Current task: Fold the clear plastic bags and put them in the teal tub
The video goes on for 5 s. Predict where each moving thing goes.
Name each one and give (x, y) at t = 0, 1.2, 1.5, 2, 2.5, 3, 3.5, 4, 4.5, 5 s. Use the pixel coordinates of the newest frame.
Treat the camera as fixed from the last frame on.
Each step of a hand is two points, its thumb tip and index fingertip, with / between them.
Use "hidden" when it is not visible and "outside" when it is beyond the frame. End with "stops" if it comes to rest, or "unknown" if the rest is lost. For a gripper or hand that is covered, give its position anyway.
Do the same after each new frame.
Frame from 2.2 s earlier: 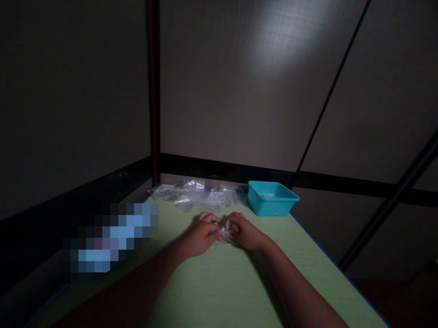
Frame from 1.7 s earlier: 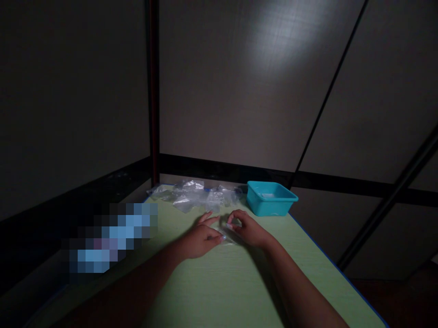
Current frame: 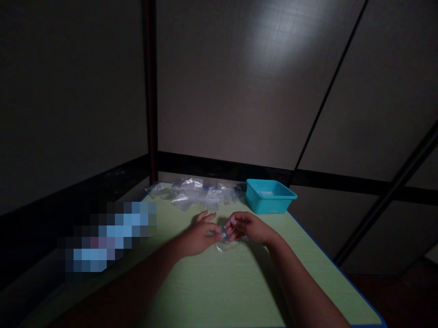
left hand: (221, 236)/(220, 238) (225, 229)/(225, 236) (224, 237)/(221, 239) (221, 239)/(220, 238) (218, 230)/(218, 232) (223, 234)/(221, 224) (224, 231)/(223, 227) (219, 240)/(223, 233) (219, 236)/(220, 234) (222, 238)/(224, 234)
right hand: (231, 221)/(228, 227) (229, 221)/(227, 227) (231, 218)/(230, 220) (233, 220)/(236, 226) (234, 231)/(236, 232) (234, 231)/(235, 232) (240, 235)/(231, 237) (242, 240)/(231, 236) (240, 240)/(236, 237) (239, 236)/(234, 232)

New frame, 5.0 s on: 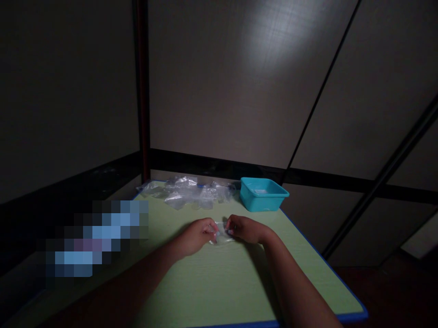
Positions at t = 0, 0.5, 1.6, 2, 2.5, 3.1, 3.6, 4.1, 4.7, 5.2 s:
left hand: (216, 236)/(218, 232) (216, 231)/(217, 234) (214, 237)/(215, 234) (213, 234)/(215, 232) (212, 232)/(211, 230) (217, 226)/(216, 236) (214, 239)/(214, 234) (213, 235)/(213, 233) (213, 230)/(212, 229) (214, 229)/(213, 228)

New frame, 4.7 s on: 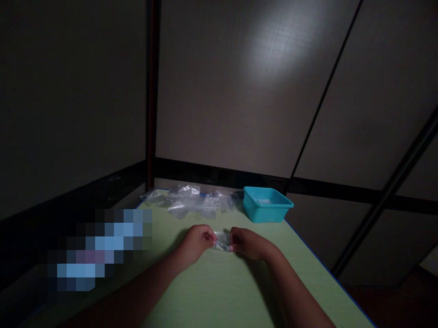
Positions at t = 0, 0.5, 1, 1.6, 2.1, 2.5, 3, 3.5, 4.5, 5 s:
left hand: (216, 242)/(215, 241) (217, 241)/(216, 239) (216, 241)/(216, 239) (212, 240)/(217, 239) (212, 239)/(216, 240) (212, 238)/(216, 239) (212, 238)/(216, 238) (212, 237)/(216, 236) (215, 235)/(215, 234) (213, 231)/(213, 224)
right hand: (232, 249)/(234, 244) (229, 252)/(233, 245) (229, 251)/(231, 244) (230, 248)/(230, 245) (229, 249)/(231, 245) (229, 253)/(232, 244) (231, 239)/(231, 239) (228, 249)/(231, 245) (228, 245)/(230, 245) (227, 243)/(230, 243)

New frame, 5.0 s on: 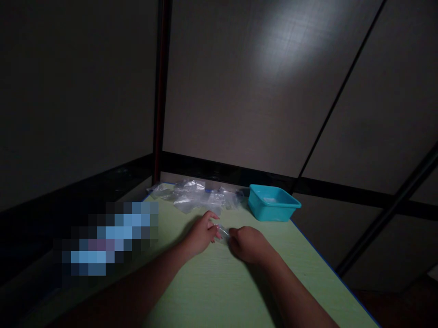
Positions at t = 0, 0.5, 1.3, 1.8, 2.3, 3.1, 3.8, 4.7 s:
left hand: (218, 226)/(219, 220) (222, 223)/(222, 219) (224, 223)/(222, 221) (224, 232)/(223, 223) (220, 237)/(221, 227) (216, 224)/(219, 216) (218, 238)/(221, 236) (232, 250)/(235, 222)
right hand: (233, 240)/(235, 240) (225, 237)/(231, 238) (230, 227)/(231, 236) (226, 240)/(227, 237) (232, 234)/(230, 234) (233, 242)/(226, 241) (233, 241)/(226, 239) (222, 238)/(220, 219)

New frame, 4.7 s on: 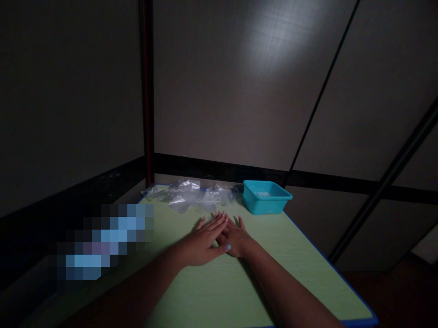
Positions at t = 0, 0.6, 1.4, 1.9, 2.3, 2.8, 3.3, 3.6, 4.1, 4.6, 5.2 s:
left hand: (227, 245)/(228, 218) (224, 250)/(228, 226) (228, 251)/(224, 222) (227, 249)/(220, 225) (226, 247)/(218, 224) (225, 247)/(216, 223) (209, 233)/(218, 222) (210, 239)/(215, 226) (214, 243)/(221, 236) (220, 242)/(221, 242) (219, 240)/(219, 242)
right hand: (218, 234)/(215, 216) (230, 224)/(231, 211) (219, 228)/(218, 214) unknown

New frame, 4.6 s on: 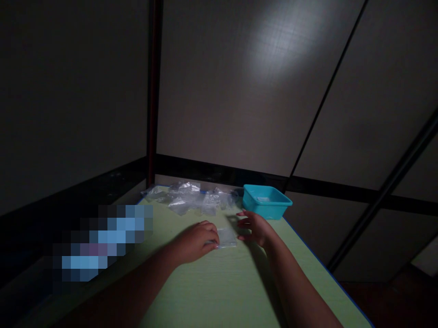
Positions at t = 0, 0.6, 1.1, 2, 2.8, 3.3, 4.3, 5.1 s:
left hand: (219, 246)/(220, 246) (218, 244)/(218, 246) (216, 246)/(219, 246) (218, 257)/(225, 248) (219, 259)/(228, 245) (220, 261)/(229, 241) (221, 251)/(229, 245) (219, 253)/(224, 247)

